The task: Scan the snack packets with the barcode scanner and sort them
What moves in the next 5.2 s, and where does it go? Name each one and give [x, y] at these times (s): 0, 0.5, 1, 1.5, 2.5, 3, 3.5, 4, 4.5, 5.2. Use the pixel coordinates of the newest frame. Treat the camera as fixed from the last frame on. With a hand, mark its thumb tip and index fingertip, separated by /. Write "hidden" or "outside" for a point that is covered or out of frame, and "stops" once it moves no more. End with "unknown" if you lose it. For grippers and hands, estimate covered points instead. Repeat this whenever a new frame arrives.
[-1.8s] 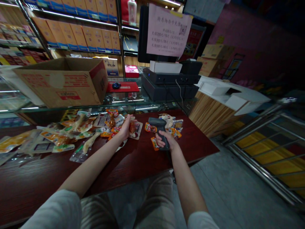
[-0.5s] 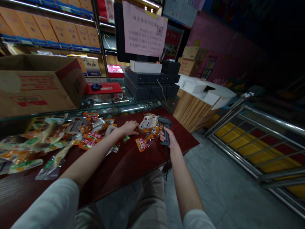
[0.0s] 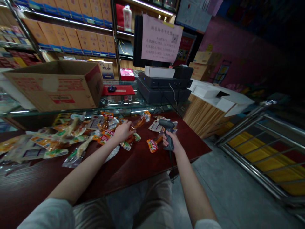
gray barcode scanner: [168, 130] [151, 128] [176, 128] [177, 129] [156, 127] [173, 124] [173, 124] [158, 126] [158, 126] [179, 123]
orange drumstick packet: [140, 121] [125, 125] hidden hidden hidden hidden hidden hidden hidden hidden
white printed snack packet: [156, 126] [156, 126] [156, 126] [160, 123] [119, 128] [113, 125] stops
small brown snack packet: hidden hidden hidden hidden hidden [160, 120] [154, 118] [143, 121] [133, 122] hidden
left hand: [134, 130]/[132, 127] [130, 132]/[125, 130] [140, 129]/[140, 122] [159, 129]/[152, 121] [119, 130]/[114, 123] [160, 119]/[154, 118] [157, 123]/[154, 117] [142, 128]/[143, 122] [134, 127]/[133, 122] [167, 126]/[162, 122]
right hand: [165, 131]/[165, 132] [147, 130]/[148, 131] [172, 128]/[172, 130] [174, 130]/[173, 131] [153, 128]/[152, 128] [171, 123]/[171, 125] [171, 124]/[171, 128] [155, 129]/[154, 129] [155, 129]/[153, 128] [176, 122]/[175, 124]

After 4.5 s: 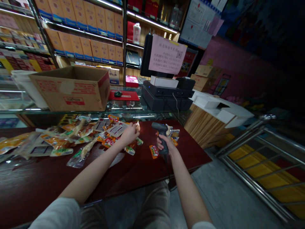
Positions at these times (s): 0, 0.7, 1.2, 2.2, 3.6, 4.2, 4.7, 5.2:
gray barcode scanner: [162, 132] [181, 130] [175, 129] [161, 127] [189, 136] [185, 135] [153, 130] [151, 132]
clear chicken foot packet: [170, 131] [169, 129] [161, 124] [144, 126] [136, 131] stops
small clear snack packet: hidden hidden hidden [174, 132] [178, 133] [169, 126] [135, 121] [138, 124]
left hand: [138, 132]/[138, 127] [169, 133]/[164, 129] [160, 131]/[159, 125] [142, 133]/[144, 126] [178, 140]/[173, 135] [166, 130]/[163, 130] [130, 120]/[135, 125] [136, 124]/[137, 128]
right hand: [159, 135]/[157, 134] [179, 130]/[178, 132] unknown

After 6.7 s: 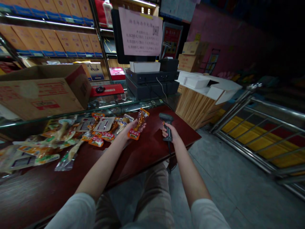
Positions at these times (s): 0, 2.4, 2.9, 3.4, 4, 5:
gray barcode scanner: [167, 123] hidden [118, 127] [108, 127] [92, 128] [84, 133]
clear chicken foot packet: [122, 123] [122, 123] [113, 132] [111, 131] [110, 127] [126, 123]
pile of assorted snack packets: [64, 137] hidden [89, 140] [87, 140] [72, 139] [72, 139]

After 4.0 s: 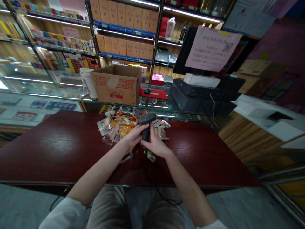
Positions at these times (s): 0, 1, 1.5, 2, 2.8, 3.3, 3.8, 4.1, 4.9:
gray barcode scanner: [146, 124] [142, 127] [144, 130] [144, 131] [151, 135] [149, 132] [157, 125] [153, 126] [156, 130]
clear chicken foot packet: [162, 129] [170, 130] [177, 128] [170, 129] [166, 132] [177, 127] [209, 149] stops
small braised egg packet: hidden hidden hidden hidden hidden [164, 136] [164, 136] [169, 135] [175, 129]
left hand: [150, 124]/[151, 125] [146, 129]/[146, 133] [149, 132]/[148, 135] [148, 132]/[149, 135] [150, 138]/[151, 144] [148, 132]/[155, 135] [158, 118]/[160, 122] [154, 122]/[157, 127] [157, 126]/[158, 135]
right hand: [143, 139]/[149, 123] [172, 128]/[175, 124] [177, 127]/[177, 125] [169, 130]/[169, 128] [166, 134]/[163, 131] [177, 131]/[176, 125] [173, 131]/[177, 125] [165, 139]/[165, 132] [173, 133]/[175, 127]

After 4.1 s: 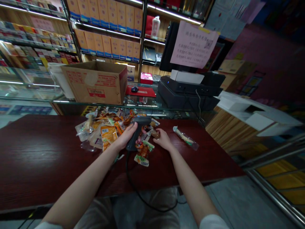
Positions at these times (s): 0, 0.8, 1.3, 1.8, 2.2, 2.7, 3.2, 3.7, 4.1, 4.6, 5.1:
gray barcode scanner: [138, 126] [141, 129] [136, 126] [137, 126] [141, 127] [142, 130] [143, 130] [145, 132] [143, 130] [137, 128] [136, 127]
small braised egg packet: [155, 134] [161, 127] [180, 130] [185, 133] stops
small round brown snack packet: [154, 123] [154, 123] [154, 123] [154, 123] [168, 126] [166, 128] [169, 128] [165, 128] [168, 127] [180, 132] [180, 132]
green-edged meat snack packet: [144, 153] [144, 153] [144, 153] [144, 153] [144, 153] [144, 153] [144, 153] [144, 153] [144, 153] [144, 153] [153, 145]
left hand: [139, 122]/[144, 127] [141, 125]/[144, 135] [137, 121]/[139, 127] [138, 123]/[140, 127] [140, 124]/[145, 134] [143, 127]/[146, 137] [143, 127]/[147, 137] [145, 131]/[147, 139] [143, 128]/[146, 137] [139, 123]/[139, 129] [137, 122]/[138, 128]
right hand: [154, 139]/[154, 131] [161, 131]/[163, 125] [176, 131]/[180, 128] [159, 123]/[162, 125] [172, 126]/[172, 125] [165, 129]/[168, 124] [168, 130]/[170, 124] [165, 131]/[167, 125] [167, 131]/[169, 125] [160, 137]/[161, 135] [158, 136]/[160, 137]

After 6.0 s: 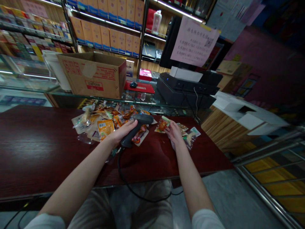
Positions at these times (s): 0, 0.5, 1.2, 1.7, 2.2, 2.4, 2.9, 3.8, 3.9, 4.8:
gray barcode scanner: [139, 123] [140, 125] [145, 128] [145, 127] [141, 124] [137, 121] stops
green-edged meat snack packet: [163, 125] [174, 131] [170, 134] [170, 134] [176, 131] [176, 129] [183, 131] [180, 130] stops
white labeled snack packet: [151, 119] [151, 119] [151, 119] [151, 119] [151, 119] [151, 119] [151, 119] [157, 120] [159, 119] [156, 120]
left hand: [139, 120]/[144, 128] [140, 122]/[144, 130] [144, 126]/[148, 136] [144, 124]/[147, 135] [140, 120]/[145, 127] [136, 115]/[141, 121] [135, 114]/[140, 119] [132, 113]/[140, 121] [134, 114]/[140, 121] [135, 115]/[139, 123]
right hand: [170, 120]/[170, 122] [182, 120]/[173, 125] [176, 118]/[164, 121] [175, 119]/[163, 122] [176, 119]/[179, 120] [175, 127]/[181, 122] [172, 128]/[170, 126] [159, 124]/[164, 122] stops

